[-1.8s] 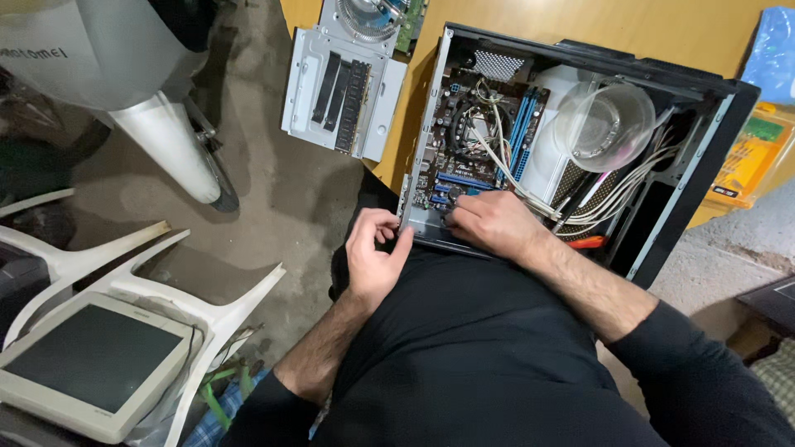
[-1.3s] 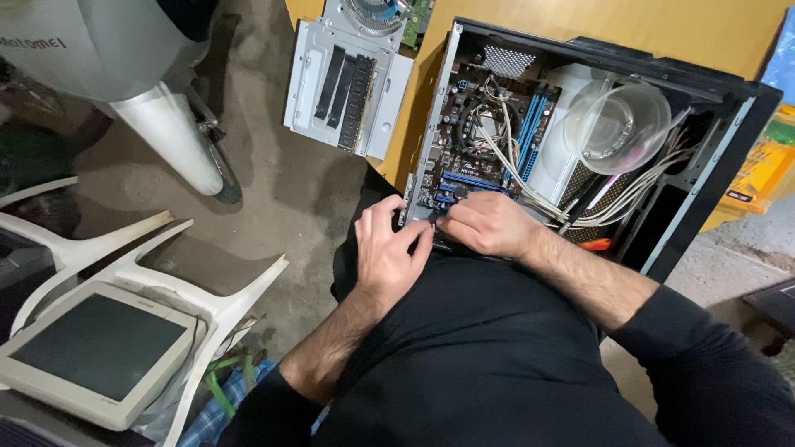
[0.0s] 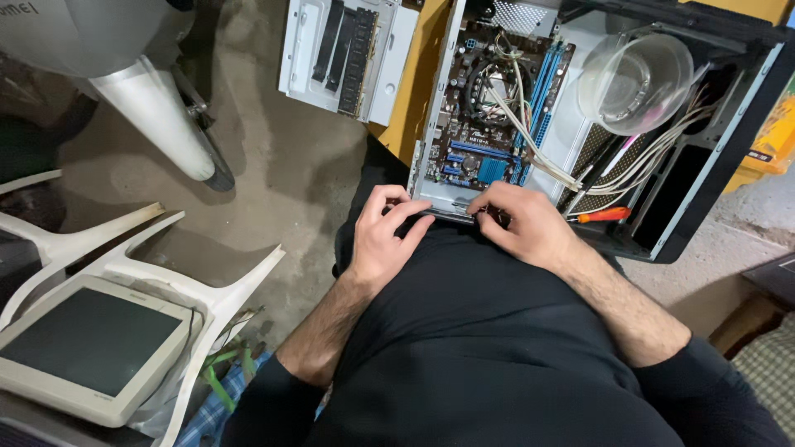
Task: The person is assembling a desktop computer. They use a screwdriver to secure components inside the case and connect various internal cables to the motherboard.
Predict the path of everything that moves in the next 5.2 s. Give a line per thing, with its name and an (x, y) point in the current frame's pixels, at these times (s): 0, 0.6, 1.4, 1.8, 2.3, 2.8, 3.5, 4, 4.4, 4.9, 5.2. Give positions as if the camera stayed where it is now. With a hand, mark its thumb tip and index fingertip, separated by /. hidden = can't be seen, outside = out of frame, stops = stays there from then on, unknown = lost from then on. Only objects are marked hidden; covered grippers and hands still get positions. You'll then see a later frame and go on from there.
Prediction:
open black computer case: (594, 122) (594, 122) (594, 122) (594, 122) (594, 122) (594, 122) (594, 122) (600, 125) (599, 115) (630, 123) (630, 123)
bundle of white front-panel cables: (579, 186) (579, 186) (579, 186) (579, 186) (579, 186) (579, 186) (579, 186) (579, 186) (579, 186) (579, 186) (538, 141)
left hand: (431, 213)/(427, 204) (428, 212)/(405, 193) (431, 212)/(410, 193) (430, 211)/(409, 194) (429, 214)/(407, 194) (427, 213)/(406, 196) (421, 200)/(407, 186) (429, 147)/(428, 100) (431, 143)/(429, 92) (519, 214)/(528, 194) (507, 202)/(509, 190)
right hand: (480, 217)/(470, 213) (477, 229)/(483, 219) (483, 228)/(488, 221) (482, 227)/(486, 221) (480, 226)/(486, 221) (476, 224)/(481, 217) (504, 198)/(497, 183) (535, 222)/(520, 203) (570, 198)/(570, 181) (522, 213)/(527, 201) (530, 154)/(534, 124)

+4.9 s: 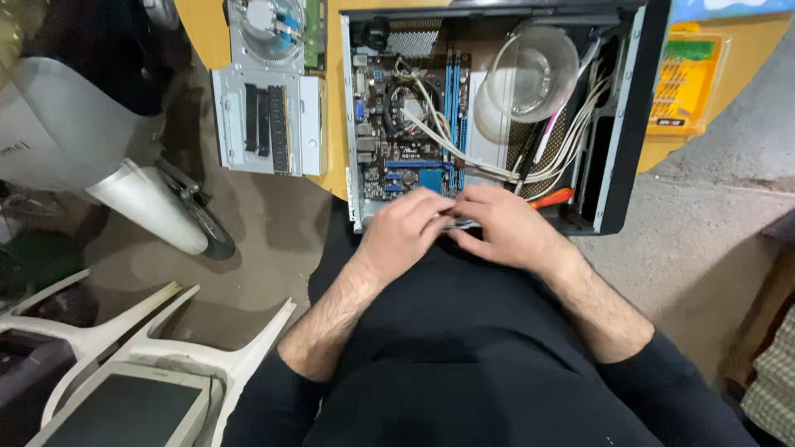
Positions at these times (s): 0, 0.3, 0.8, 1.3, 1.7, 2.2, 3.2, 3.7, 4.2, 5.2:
bundle of white front-panel cables: (512, 178) (457, 153) (444, 189) (447, 188) (437, 176) (456, 184) (417, 220) (427, 228) stops
left hand: (453, 223)/(454, 203) (440, 214)/(440, 203) (390, 153)/(408, 142) (426, 196)/(446, 193) (403, 206)/(398, 210) (411, 203)/(402, 188) (387, 217)/(366, 208) (388, 210)/(406, 209) (392, 212)/(404, 209) (421, 225)/(413, 212)
right hand: (454, 222)/(458, 209) (454, 167)/(450, 140) (441, 208)/(446, 193) (441, 201)/(432, 172) (433, 178)/(433, 154) (443, 138)/(438, 129) (412, 220)/(420, 216) (440, 239)/(420, 215) (427, 213)/(418, 205) (426, 210)/(422, 205)

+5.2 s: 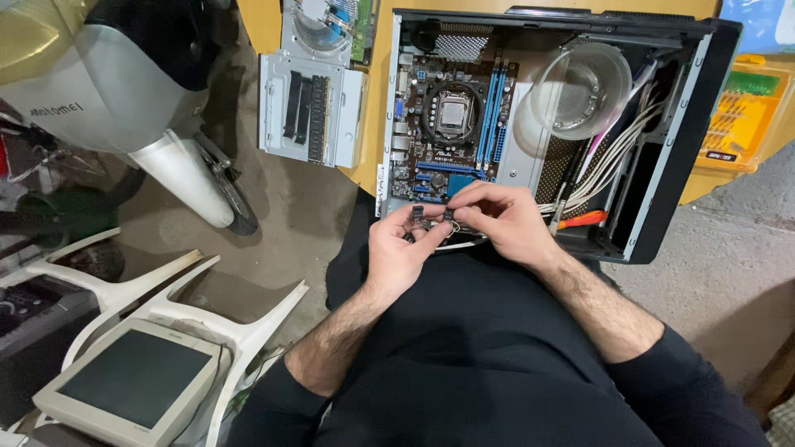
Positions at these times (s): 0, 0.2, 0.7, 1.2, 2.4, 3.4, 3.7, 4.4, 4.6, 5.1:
bundle of white front-panel cables: (452, 231) (453, 233) (459, 230) (453, 234) (465, 216) (474, 222) (479, 218) (499, 200) (492, 200) (482, 199)
left hand: (446, 225)/(439, 211) (447, 227)/(440, 211) (429, 250)/(434, 234) (416, 237)/(419, 219) (419, 253)/(424, 251) (418, 266)/(416, 253) (420, 271)/(413, 251) (422, 246)/(397, 226) (422, 244)/(403, 228) (408, 234)/(402, 228)
right hand: (454, 211)/(450, 206) (453, 212)/(446, 204) (462, 210)/(457, 203) (456, 213)/(454, 196) (479, 217)/(496, 207) (478, 226)/(499, 222) (481, 226)/(504, 227) (489, 168)/(509, 171) (496, 171)/(511, 141) (481, 180)/(491, 166)

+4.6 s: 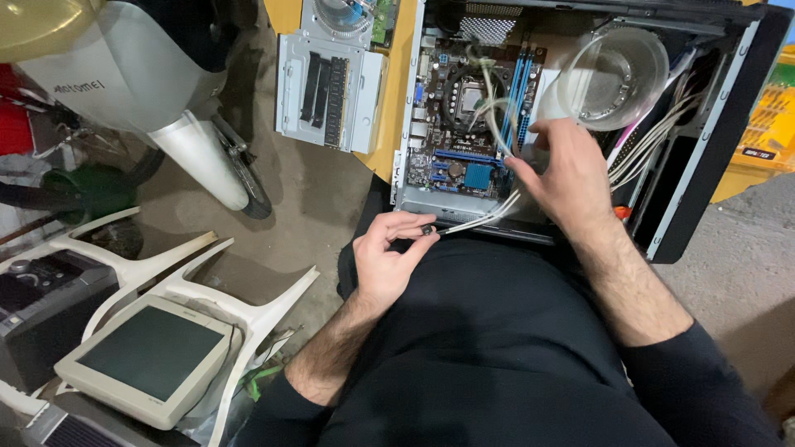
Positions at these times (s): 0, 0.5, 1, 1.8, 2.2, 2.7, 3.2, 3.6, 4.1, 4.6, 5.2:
bundle of white front-panel cables: (512, 192) (501, 191) (515, 191) (538, 185) (538, 184) (530, 182) stops
left hand: (437, 234)/(419, 217) (424, 224)/(417, 218) (417, 227)/(429, 215) (436, 230)/(434, 218) (430, 224)/(422, 222) (426, 228)/(411, 215) (429, 240)/(411, 235) (429, 239)/(410, 238) (440, 240)/(412, 240) stops
right hand: (516, 162)/(534, 132) (501, 172)/(512, 157) (531, 160)/(517, 149) (444, 249)/(439, 231) (442, 237)/(441, 226) (442, 230)/(441, 225) (436, 238)/(439, 236) stops

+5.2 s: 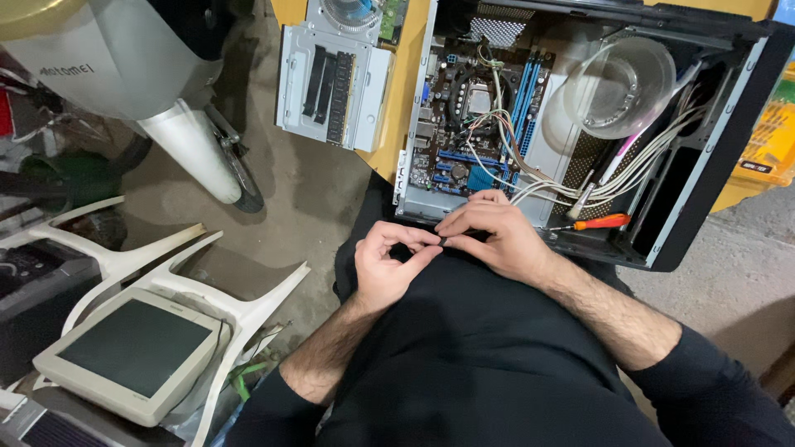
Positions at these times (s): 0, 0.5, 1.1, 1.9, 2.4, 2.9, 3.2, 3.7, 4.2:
bundle of white front-panel cables: (539, 186) (538, 183) (552, 176) (519, 189) (536, 175) (545, 183) stops
left hand: (442, 245)/(415, 242) (439, 240)/(421, 243) (451, 233)/(438, 239) (459, 229)/(446, 216) (465, 219)/(449, 199) (441, 209)/(445, 202) (441, 215)/(446, 224) (443, 221)/(446, 221) (439, 227)/(436, 214)
right hand: (444, 239)/(441, 235) (445, 240)/(441, 238) (481, 209)/(478, 206) (536, 185)/(523, 168) (484, 213)/(482, 206) (483, 224)/(479, 216) (451, 229)/(452, 217) (449, 226)/(450, 221) (462, 219)/(469, 222)

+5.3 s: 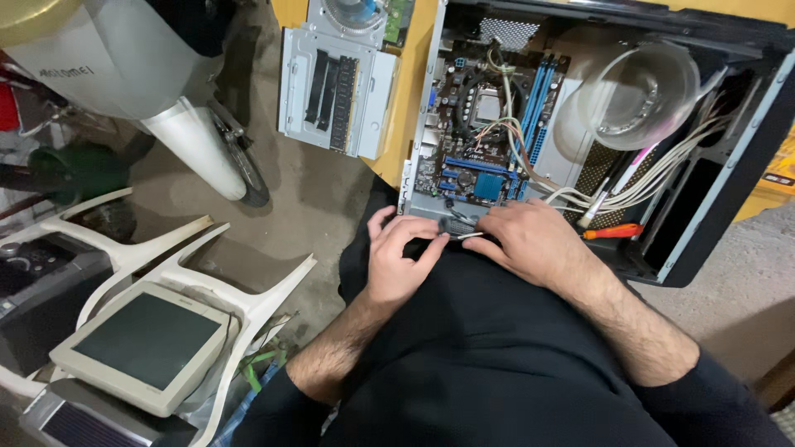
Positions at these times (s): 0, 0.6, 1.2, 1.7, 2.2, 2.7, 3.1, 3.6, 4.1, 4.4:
bundle of white front-panel cables: (554, 194) (521, 189) (505, 196) (514, 220) (548, 204) (551, 206) (551, 210) stops
left hand: (448, 236)/(434, 239) (463, 211)/(467, 205) (502, 217)/(489, 167) (442, 195)/(444, 168) (452, 240)/(457, 202) (439, 232)/(440, 200) (456, 255)/(467, 246) (458, 256)/(466, 250) (462, 258)/(464, 251) (462, 263)/(458, 255)
right hand: (464, 244)/(484, 237) (508, 160)/(526, 146) (504, 208)/(504, 193) (546, 169)/(564, 155) (454, 246)/(457, 212) (480, 242)/(476, 241) (487, 255)/(497, 243) (497, 275)/(479, 264) (469, 276)/(485, 267) (466, 271)/(479, 271)

